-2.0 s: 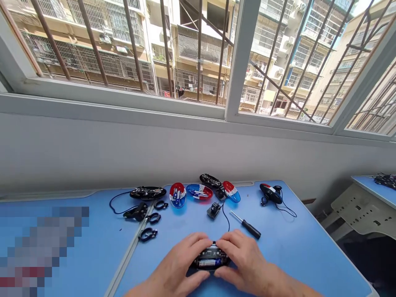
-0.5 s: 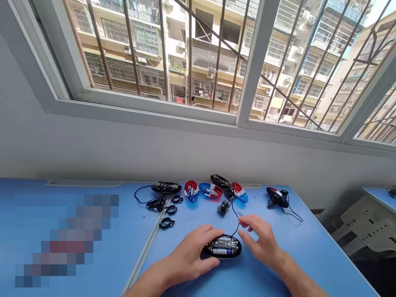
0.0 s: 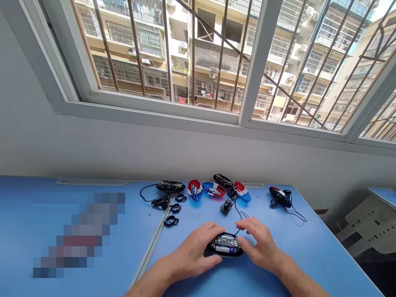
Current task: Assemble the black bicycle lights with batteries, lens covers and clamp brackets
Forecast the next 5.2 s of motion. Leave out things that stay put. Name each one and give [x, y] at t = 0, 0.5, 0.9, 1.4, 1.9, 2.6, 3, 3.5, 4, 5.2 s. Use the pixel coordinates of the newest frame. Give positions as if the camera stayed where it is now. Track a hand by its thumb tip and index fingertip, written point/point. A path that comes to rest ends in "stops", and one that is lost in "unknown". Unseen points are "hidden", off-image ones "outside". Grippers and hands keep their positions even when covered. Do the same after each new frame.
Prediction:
red, white and blue lens cover: [243, 192] [243, 192] [242, 191] [245, 194] [250, 198] [256, 204] [254, 201] [252, 200] [252, 200] [257, 201]
left hand: [212, 260]/[228, 237] [213, 256]/[227, 236] [212, 258]/[226, 233] [212, 258]/[227, 233] [213, 256]/[228, 235] [212, 254]/[226, 233] [214, 253]/[227, 231] stops
right hand: [241, 237]/[235, 227] [249, 196]/[250, 187] [241, 199]/[244, 186] [246, 202]/[246, 190] [252, 209]/[250, 196] [263, 207]/[258, 207] [262, 207]/[257, 209] [258, 205]/[254, 209] [258, 207]/[254, 210] [252, 226]/[249, 234]

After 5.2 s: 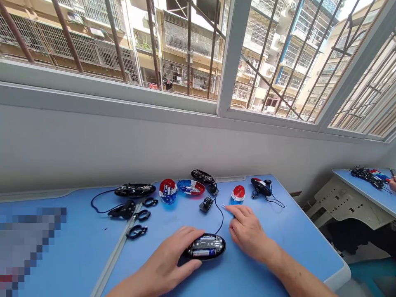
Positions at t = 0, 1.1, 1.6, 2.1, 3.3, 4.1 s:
black bicycle light body with batteries and wired switch: [206, 247] [205, 248] [204, 248] [206, 247] [207, 246] [182, 249]
red, white and blue lens cover: [238, 196] [238, 196] [237, 198] [239, 198] [224, 207] [204, 247]
left hand: [193, 260]/[208, 236] [192, 261]/[207, 237] [192, 261]/[207, 232] [189, 265]/[202, 235] [194, 262]/[203, 229] [192, 264]/[195, 207]
right hand: [233, 223]/[231, 232] [244, 210]/[238, 210] [247, 189]/[247, 191] [246, 194]/[246, 203] [236, 205]/[229, 201] [221, 253]/[209, 238]

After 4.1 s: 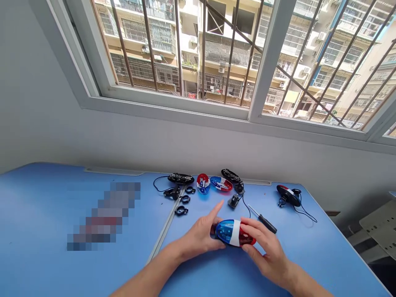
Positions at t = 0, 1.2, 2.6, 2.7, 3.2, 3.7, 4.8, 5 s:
black bicycle light body with batteries and wired switch: [215, 232] [214, 235] [218, 232] [215, 231] [217, 235] [232, 241] [233, 232] [235, 232]
left hand: [222, 247]/[226, 199] [221, 249]/[232, 220] [220, 243]/[232, 228] [219, 243]/[231, 227] [222, 242]/[235, 221] [226, 242]/[236, 227] [220, 242]/[235, 224] [219, 246]/[237, 221]

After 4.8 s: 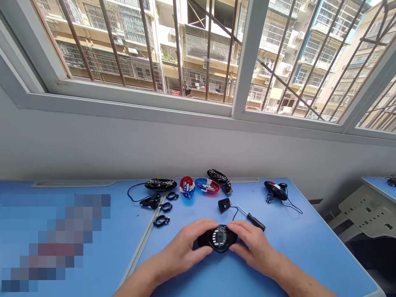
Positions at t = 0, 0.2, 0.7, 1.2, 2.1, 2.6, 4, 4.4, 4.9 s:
small silver screw: hidden hidden hidden hidden hidden [245, 228] [231, 233] stops
left hand: [205, 251]/[221, 229] [205, 255]/[224, 225] [210, 259]/[221, 227] [210, 260]/[219, 240] [206, 259]/[213, 245] [207, 250]/[216, 234] [211, 250]/[222, 235] stops
right hand: [231, 245]/[225, 227] [229, 245]/[224, 229] [231, 245]/[221, 231] [231, 247]/[223, 230] [232, 220]/[221, 216] [248, 224]/[246, 228] [236, 229]/[230, 235] stops

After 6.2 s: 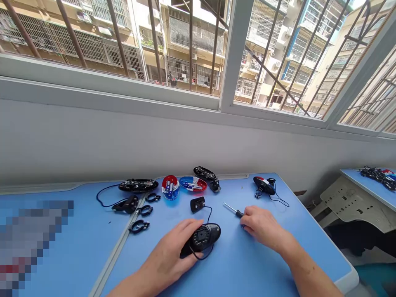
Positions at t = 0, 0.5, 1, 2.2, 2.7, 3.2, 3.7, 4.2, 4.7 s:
black bicycle light body with batteries and wired switch: [202, 238] [203, 238] [207, 238] [208, 237] [190, 241] [191, 243] [190, 243] [195, 241] [194, 241]
small silver screw: hidden hidden [228, 224] [207, 219] hidden hidden hidden hidden hidden
left hand: [194, 250]/[206, 225] [197, 253]/[201, 233] [193, 254]/[205, 227] [195, 254]/[202, 220] [196, 254]/[205, 223] [197, 253]/[203, 228] [197, 252]/[202, 231] [197, 252]/[202, 229] [200, 251]/[202, 224]
right hand: [248, 224]/[247, 231] [244, 222]/[242, 231] [231, 223]/[231, 227] [209, 217]/[208, 225] [190, 228]/[187, 237] [189, 230]/[187, 238] [191, 232]/[190, 240] [194, 229]/[183, 236] [198, 237]/[190, 244]

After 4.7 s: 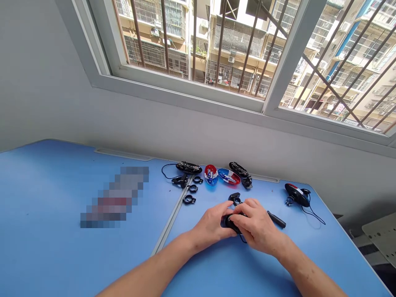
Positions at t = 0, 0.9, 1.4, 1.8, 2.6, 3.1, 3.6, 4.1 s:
black bicycle light body with batteries and wired switch: [230, 223] [245, 223] [249, 224] [244, 224] [239, 225] stops
black-handled screwdriver: [274, 218] [274, 218] [274, 215] [284, 200] [278, 199] [276, 200] stops
left hand: [235, 232]/[237, 211] [230, 236]/[245, 208] [239, 233]/[255, 217] [236, 233]/[250, 217] [230, 233]/[242, 212] [232, 233]/[245, 216] stops
right hand: [238, 220]/[230, 223] [278, 222]/[278, 215] [284, 222]/[281, 223] [287, 194]/[283, 191] [281, 205]/[278, 195] [277, 206]/[274, 196] stops

